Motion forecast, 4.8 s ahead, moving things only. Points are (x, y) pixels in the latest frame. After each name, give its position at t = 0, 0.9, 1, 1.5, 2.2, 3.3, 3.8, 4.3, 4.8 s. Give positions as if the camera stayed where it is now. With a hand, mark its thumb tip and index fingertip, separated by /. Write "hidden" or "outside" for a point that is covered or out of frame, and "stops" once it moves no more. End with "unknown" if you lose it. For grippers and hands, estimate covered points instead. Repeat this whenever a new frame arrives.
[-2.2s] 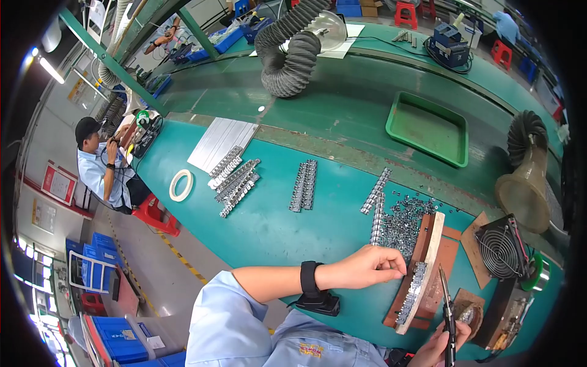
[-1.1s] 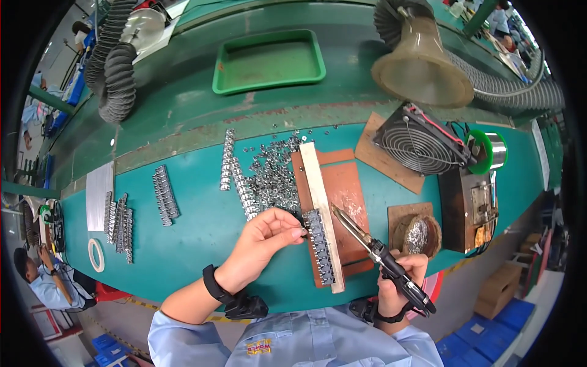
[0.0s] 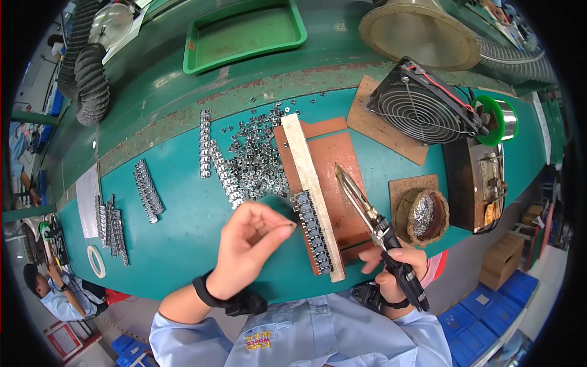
black soldering iron with solder feed tube: (384, 233) (329, 252) (330, 254) (330, 253) (386, 216) (367, 255) (361, 256) (366, 258) (369, 258)
tiny black and metal component: (293, 225) (307, 301) (306, 303) (308, 301) (289, 226) (300, 218) stops
left hand: (289, 235)/(281, 224) (296, 299)/(286, 301) (296, 301)/(284, 303) (295, 299)/(280, 304) (280, 225)/(273, 220) (292, 220)/(284, 215) (293, 219)/(285, 215) unknown
right hand: (368, 282)/(391, 252) (317, 301)/(336, 289) (316, 302)/(336, 291) (312, 302)/(329, 289) (381, 272)/(403, 223) (370, 284)/(389, 257) (367, 283)/(385, 257) (370, 285)/(388, 259) (374, 286)/(393, 258)

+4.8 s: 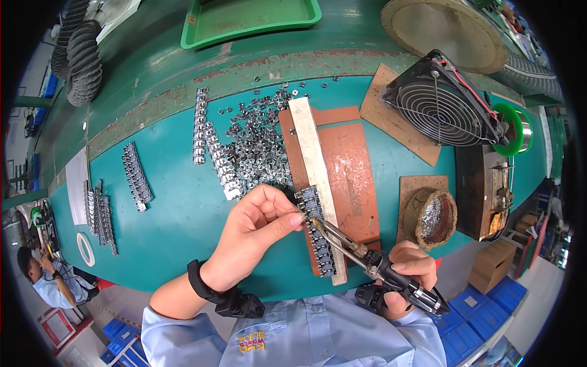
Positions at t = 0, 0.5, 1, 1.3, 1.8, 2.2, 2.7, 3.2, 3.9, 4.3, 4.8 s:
black soldering iron with solder feed tube: (376, 263) (375, 263) (372, 263) (371, 264) (383, 257) (372, 260) (375, 262) (369, 262) (382, 256) (402, 247) (434, 260)
left hand: (298, 217)/(289, 212) (296, 216)/(291, 208) (296, 216)/(290, 209) (296, 215)/(290, 209) (291, 212)/(290, 208) (297, 218)/(300, 222) (297, 219)/(300, 221) (298, 220)/(300, 222) (297, 218)/(300, 222) (291, 213)/(297, 218) (238, 197)/(236, 190)

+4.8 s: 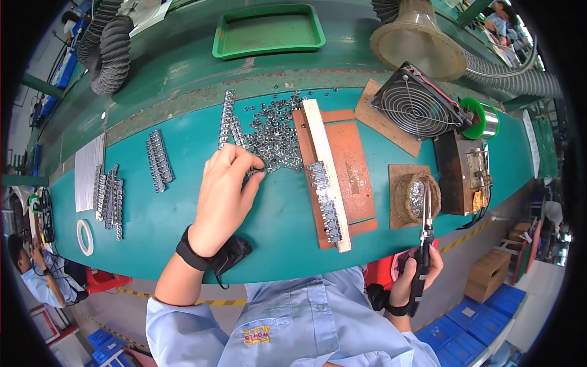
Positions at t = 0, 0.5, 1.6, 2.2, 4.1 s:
black soldering iron with solder feed tube: (427, 240) (377, 229) (416, 222) (373, 228) (371, 245)
tiny black and metal component: (264, 170) (271, 171) (296, 193) (309, 200) (315, 202)
left hand: (258, 177)/(258, 169) (267, 178)/(266, 173) (289, 201)/(288, 196) (301, 201)/(302, 196) (308, 201)/(300, 193)
right hand: (407, 258)/(427, 248) (363, 249)/(390, 234) (385, 245)/(416, 230) (356, 256)/(384, 234) (370, 275)/(390, 245)

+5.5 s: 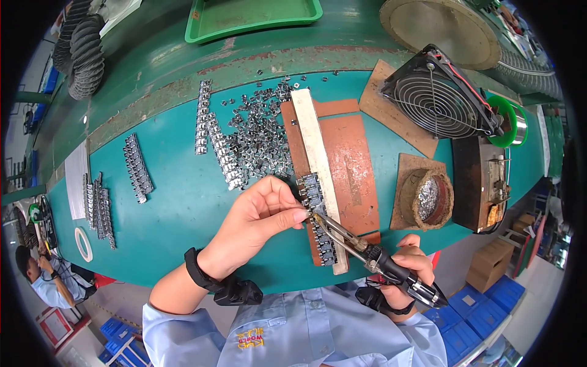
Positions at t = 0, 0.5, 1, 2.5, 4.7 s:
black soldering iron with solder feed tube: (376, 258) (370, 261) (387, 250) (381, 245) (373, 249)
left hand: (300, 214)/(292, 205) (301, 213)/(291, 205) (301, 212)/(290, 205) (282, 226)/(280, 222) (298, 221)/(293, 211)
right hand: (373, 290)/(394, 258) (369, 291)/(390, 261) (380, 291)/(398, 256) (370, 279)/(395, 253) (356, 280)/(392, 258)

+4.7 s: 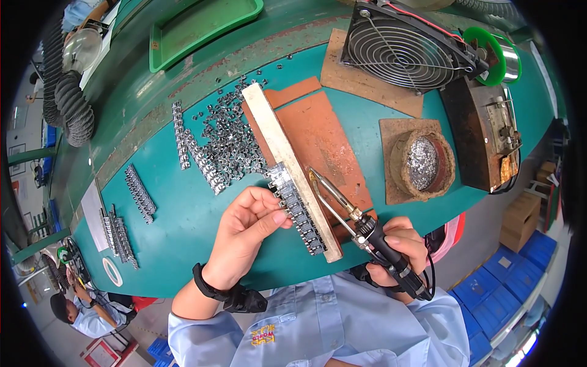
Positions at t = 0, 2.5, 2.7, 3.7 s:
black soldering iron with solder feed tube: (368, 230) (382, 250) (385, 219) (383, 220)
right hand: (356, 266)/(389, 239) (371, 288)/(394, 254) (382, 268)/(403, 229) (378, 262)/(404, 229)

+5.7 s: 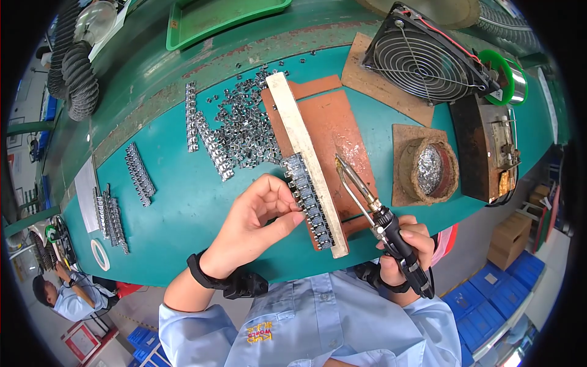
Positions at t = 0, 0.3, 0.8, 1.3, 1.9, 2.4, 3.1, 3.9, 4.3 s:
black soldering iron with solder feed tube: hidden (383, 222) (381, 261) (374, 258) (375, 260) (375, 260) (395, 215) stops
tiny black and metal component: hidden hidden hidden hidden hidden hidden hidden (245, 165) (289, 218)

